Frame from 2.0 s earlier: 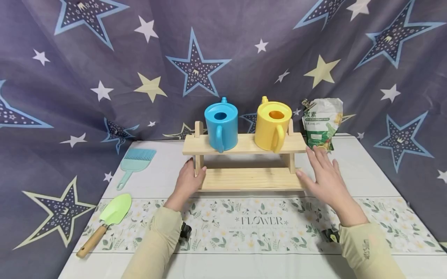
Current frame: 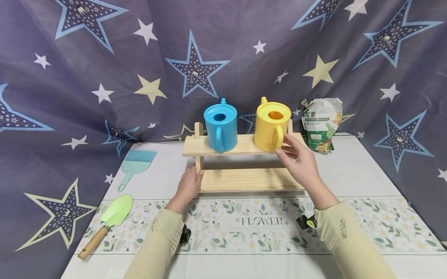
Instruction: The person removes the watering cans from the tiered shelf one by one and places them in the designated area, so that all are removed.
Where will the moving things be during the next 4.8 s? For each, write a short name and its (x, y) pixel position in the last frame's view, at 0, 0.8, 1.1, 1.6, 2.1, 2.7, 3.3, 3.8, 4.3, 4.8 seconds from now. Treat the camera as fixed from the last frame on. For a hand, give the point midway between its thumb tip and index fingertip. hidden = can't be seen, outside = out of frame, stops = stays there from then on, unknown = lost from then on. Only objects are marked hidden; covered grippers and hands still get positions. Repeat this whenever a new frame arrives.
yellow watering can: (272, 126) (272, 127) (273, 126) (272, 126) (273, 128) (277, 131) (287, 131) (297, 133) (308, 135) (320, 136)
right hand: (275, 142) (273, 140) (272, 140) (270, 142) (274, 143) (280, 145) (290, 147) (302, 150) (313, 153) (324, 156)

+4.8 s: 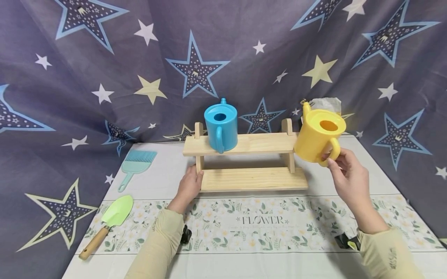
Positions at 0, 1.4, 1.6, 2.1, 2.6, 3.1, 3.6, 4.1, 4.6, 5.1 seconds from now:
yellow watering can: (320, 136) (340, 149) (338, 153) (335, 158) (331, 162) (330, 163) (327, 164) (325, 166) stops
right hand: (323, 155) (344, 167) (343, 171) (339, 175) (335, 175) (333, 176) (331, 176) (329, 177) (327, 183) (324, 188)

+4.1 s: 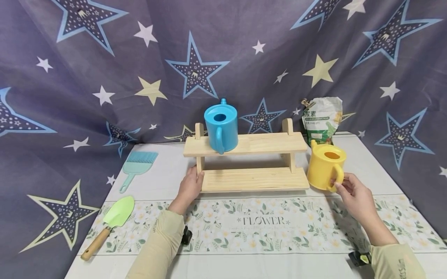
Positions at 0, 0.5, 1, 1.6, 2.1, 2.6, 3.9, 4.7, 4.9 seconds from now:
right hand: (330, 178) (328, 183) (326, 188) (332, 186) (335, 177) (317, 168) (256, 150) (232, 147) (228, 147)

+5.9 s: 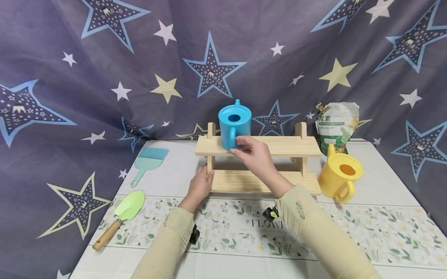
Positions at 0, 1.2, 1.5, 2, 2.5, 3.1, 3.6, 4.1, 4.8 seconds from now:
blue watering can: (235, 128) (235, 129) (236, 130) (239, 131) (243, 135) (262, 135) (284, 137) (306, 142) (330, 146)
right hand: (228, 145) (229, 147) (233, 147) (243, 145) (251, 148) (269, 152) (291, 156) (313, 161) (336, 168)

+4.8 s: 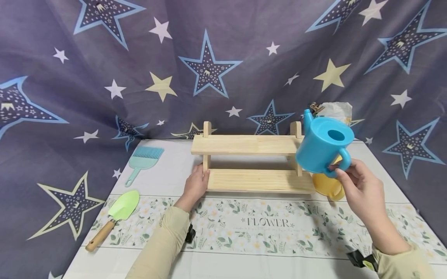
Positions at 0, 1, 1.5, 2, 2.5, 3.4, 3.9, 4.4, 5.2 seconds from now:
blue watering can: (324, 145) (364, 145) (378, 145) (387, 146) (390, 147) (388, 155) (385, 159) (379, 164) (371, 175)
right hand: (330, 166) (370, 165) (385, 165) (395, 165) (399, 166) (394, 173) (390, 177) (382, 182) (374, 189)

